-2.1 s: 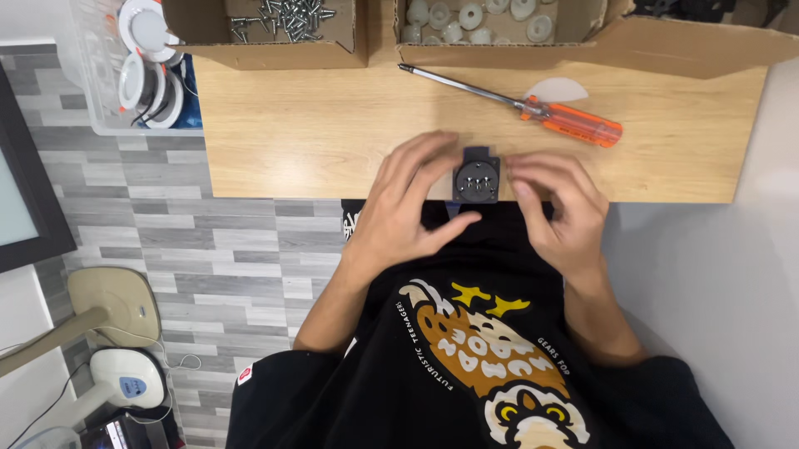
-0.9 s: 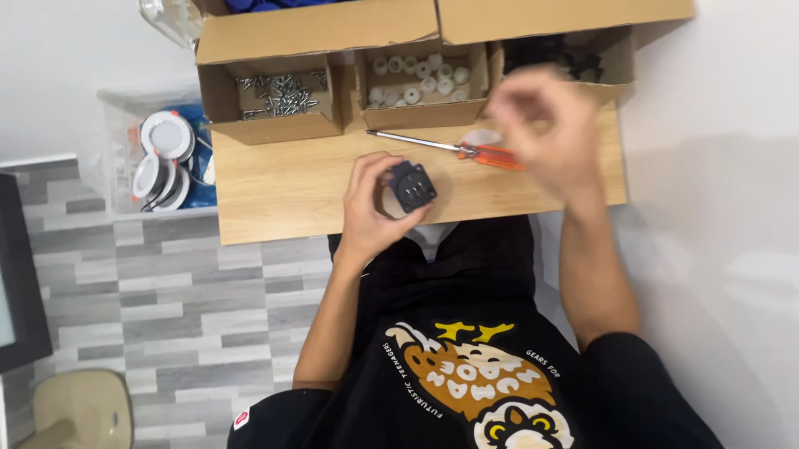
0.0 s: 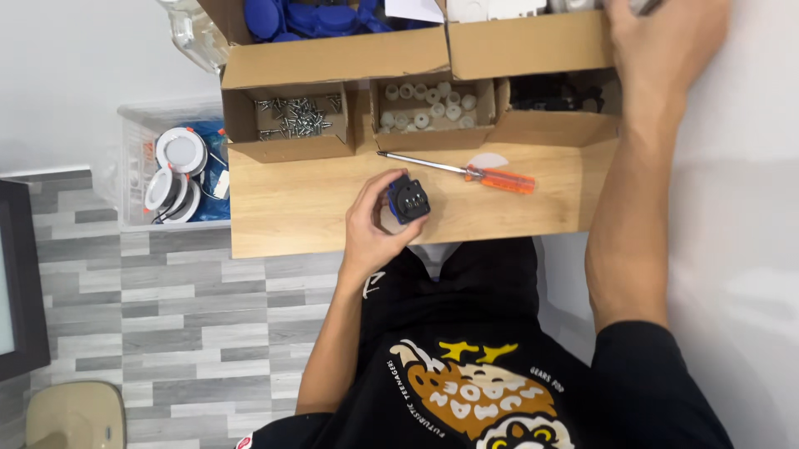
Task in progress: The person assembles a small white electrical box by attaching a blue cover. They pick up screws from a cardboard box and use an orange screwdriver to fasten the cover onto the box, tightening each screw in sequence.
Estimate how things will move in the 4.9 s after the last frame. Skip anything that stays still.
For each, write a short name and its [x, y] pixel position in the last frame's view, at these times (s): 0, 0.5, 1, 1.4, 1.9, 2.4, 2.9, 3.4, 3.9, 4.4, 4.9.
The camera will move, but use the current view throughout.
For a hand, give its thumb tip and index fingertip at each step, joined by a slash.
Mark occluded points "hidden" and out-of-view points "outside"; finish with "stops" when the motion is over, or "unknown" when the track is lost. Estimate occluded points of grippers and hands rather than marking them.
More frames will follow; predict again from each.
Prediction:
blue socket cover with black back: [407, 200] [402, 192] [387, 206] [410, 217] [425, 221] [428, 220] [426, 217] [426, 217] [425, 226] [420, 227] [423, 221]
white electrical box: hidden [527, 155] [429, 222] [439, 223] [439, 225] [435, 225] [432, 225] [431, 223] [426, 231] [420, 233] [421, 226]
left hand: [424, 214]/[402, 171] [421, 214]/[388, 171] [410, 228]/[380, 176] [428, 241]/[415, 211] [442, 251]/[435, 217] [445, 247]/[437, 212] [441, 235]/[442, 205] [441, 233]/[441, 207] [436, 235]/[435, 215] [425, 232]/[431, 211] [418, 229]/[411, 201]

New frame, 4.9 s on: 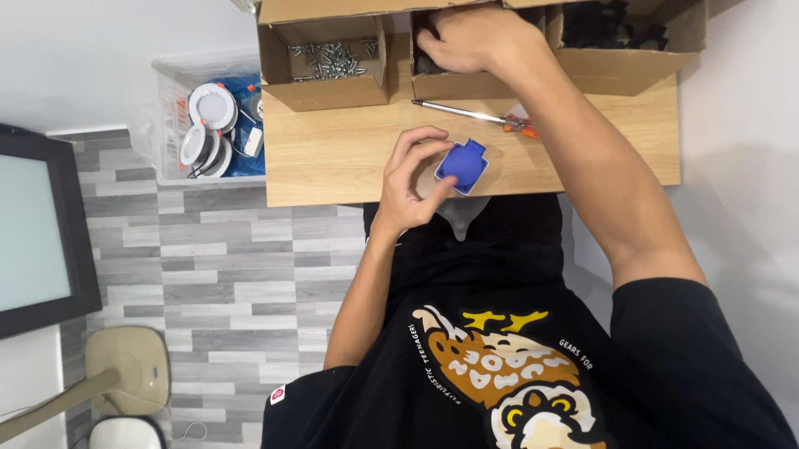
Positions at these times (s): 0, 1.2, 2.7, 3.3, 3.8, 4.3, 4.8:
blue socket cover with black back: [462, 167] [459, 146] [473, 150] [468, 162] [469, 163] [469, 168] [492, 190]
white electrical box: [459, 173] [450, 172] [469, 153] [462, 165] [468, 156] [475, 156] [488, 168]
white plastic grommet: hidden [537, 150] [507, 150] [500, 164] [502, 169] [502, 165] hidden
left hand: [456, 176]/[450, 147] [463, 170]/[464, 127] [485, 167]/[482, 121] [475, 175]/[473, 131] [483, 176]/[474, 136] [483, 176]/[472, 142] [481, 170]/[491, 167]
right hand: [420, 30]/[448, 48] [531, 158]/[539, 136] [508, 158]/[508, 145] [497, 167]/[499, 154] [496, 175]/[502, 163] [502, 169]/[501, 163] [514, 147]/[508, 180]

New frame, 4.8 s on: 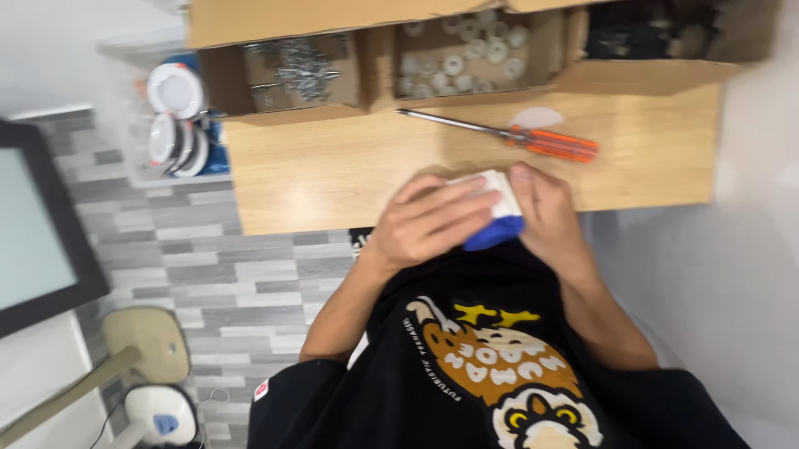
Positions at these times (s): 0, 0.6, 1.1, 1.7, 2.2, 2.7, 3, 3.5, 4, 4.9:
blue socket cover with black back: [494, 233] [470, 211] [462, 200] stops
white electrical box: [489, 196] [456, 207] [449, 199] [449, 191] stops
orange screwdriver: [514, 135] [517, 139] [538, 141] [393, 77] [349, 50] [405, 70] [426, 92] [488, 99] [611, 135] [610, 153]
small metal screw: hidden hidden hidden hidden hidden [244, 82] [266, 95] [299, 100] [388, 141] [394, 171]
left hand: [481, 230]/[493, 221] [478, 228]/[465, 180] [473, 222]/[456, 170] [473, 216]/[454, 167] [473, 219]/[455, 165] [474, 220]/[456, 164] [477, 226]/[457, 165] [442, 200]/[429, 153] [391, 178]/[366, 147] [397, 178]/[392, 169]
right hand: [520, 172]/[513, 203] [540, 164]/[556, 140] [585, 161]/[608, 147] [429, 102]/[434, 73] [349, 73]/[341, 39] [458, 93]/[479, 62] [495, 113]/[516, 91] [577, 125]/[608, 97] [753, 151]/[683, 126] [764, 173]/[683, 130]

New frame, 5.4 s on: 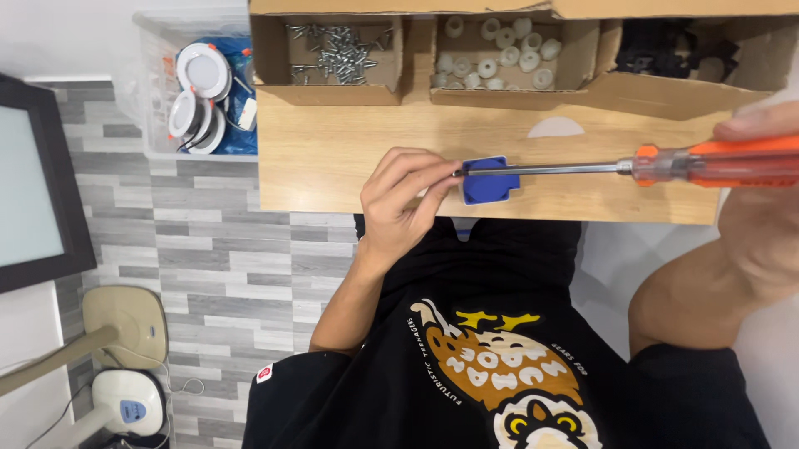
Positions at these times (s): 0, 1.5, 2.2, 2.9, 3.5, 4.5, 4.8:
blue socket cover with black back: [488, 182] [490, 199] [486, 199] [486, 200] [487, 200] [482, 206] [501, 172]
white electrical box: [481, 182] [463, 204] [459, 205] [459, 204] [456, 204] [453, 206] hidden
orange screwdriver: [644, 166] [581, 167] [574, 168] [588, 169] [630, 198] [588, 214] [611, 238]
small metal screw: [456, 173] [535, 183] hidden hidden hidden hidden hidden
left hand: [458, 175]/[455, 165] [513, 234]/[512, 179] [511, 237]/[509, 182] [512, 237]/[512, 180] [511, 235]/[507, 183] [494, 220]/[492, 186] [508, 231]/[508, 176]
right hand: [784, 141]/[735, 123] [613, 175]/[641, 87] [498, 192]/[588, 106] [525, 180]/[562, 121] [641, 201]/[587, 181] [523, 205]/[543, 151] [621, 223]/[567, 208]

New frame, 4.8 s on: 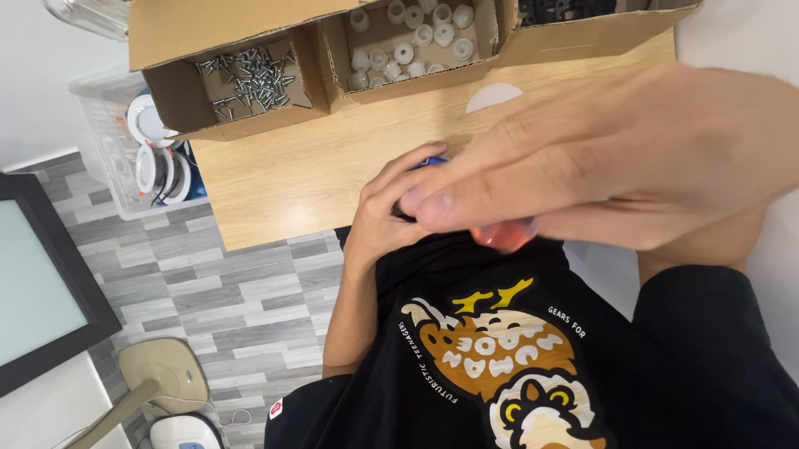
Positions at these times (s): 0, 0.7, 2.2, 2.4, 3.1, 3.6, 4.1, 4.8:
blue socket cover with black back: [433, 162] [414, 199] [430, 163] [422, 164] [432, 192] [432, 188] [440, 177] [440, 167]
white electrical box: hidden hidden hidden hidden [415, 202] [433, 200] [450, 192] [451, 184]
orange screwdriver: [499, 232] [503, 184] [529, 232] [492, 221] [488, 199] [513, 153] [618, 3] [262, 67]
left hand: [454, 220]/[441, 164] [445, 205]/[440, 161] [452, 214]/[443, 168] [455, 218]/[440, 163] [461, 228]/[446, 170] [459, 219]/[430, 170] [467, 214]/[431, 160] [456, 194]/[426, 140]
right hand: [517, 209]/[436, 216] [381, 240]/[427, 181] [537, 198]/[426, 204] [471, 191]/[429, 195] [563, 205]/[440, 165] [525, 160]/[530, 114] outside [295, 60]/[274, 16]

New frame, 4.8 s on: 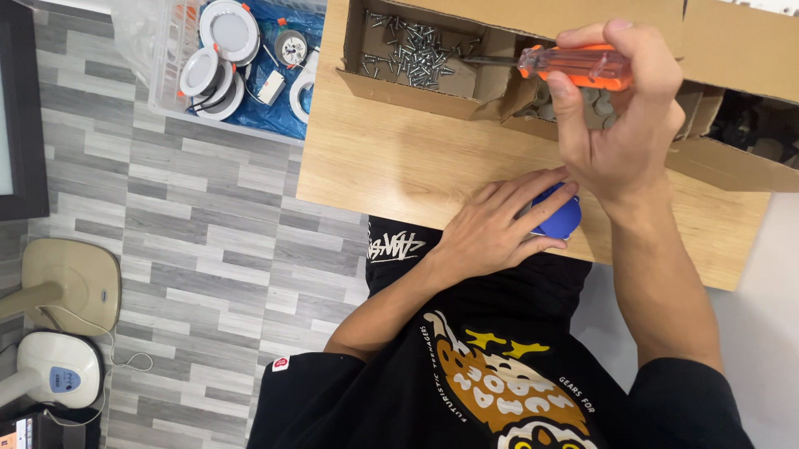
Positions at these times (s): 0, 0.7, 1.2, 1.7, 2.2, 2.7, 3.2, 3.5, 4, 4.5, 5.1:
white electrical box: [541, 229] [536, 230] [537, 208] [537, 208] [537, 208] [537, 208] [537, 208] [537, 208] [537, 208] [537, 208] [532, 226]
orange screwdriver: [534, 62] [617, 97] [712, 184] [706, 256] [696, 274] [700, 277] [699, 274] [695, 272] [680, 272] [690, 268] [746, 274]
small metal screw: hidden [478, 67] [509, 107] [524, 185] [543, 217] [537, 224] [534, 225] [534, 228] [524, 230] [529, 236] [580, 235]
left hand: [565, 243]/[571, 186] [569, 254]/[574, 182] [512, 223]/[492, 162] [543, 210]/[537, 177] [556, 223]/[560, 201] [543, 223]/[547, 212] [535, 231]/[535, 229] [535, 232]/[533, 231] [528, 236]/[524, 232] [534, 244]/[530, 239] [561, 245]/[603, 204]
right hand: [559, 70]/[613, 32] [684, 114]/[770, 92] outside outside [788, 316]/outside [795, 317]/outside [790, 307]/outside [785, 305]/outside [766, 299]/outside [783, 293]/outside outside

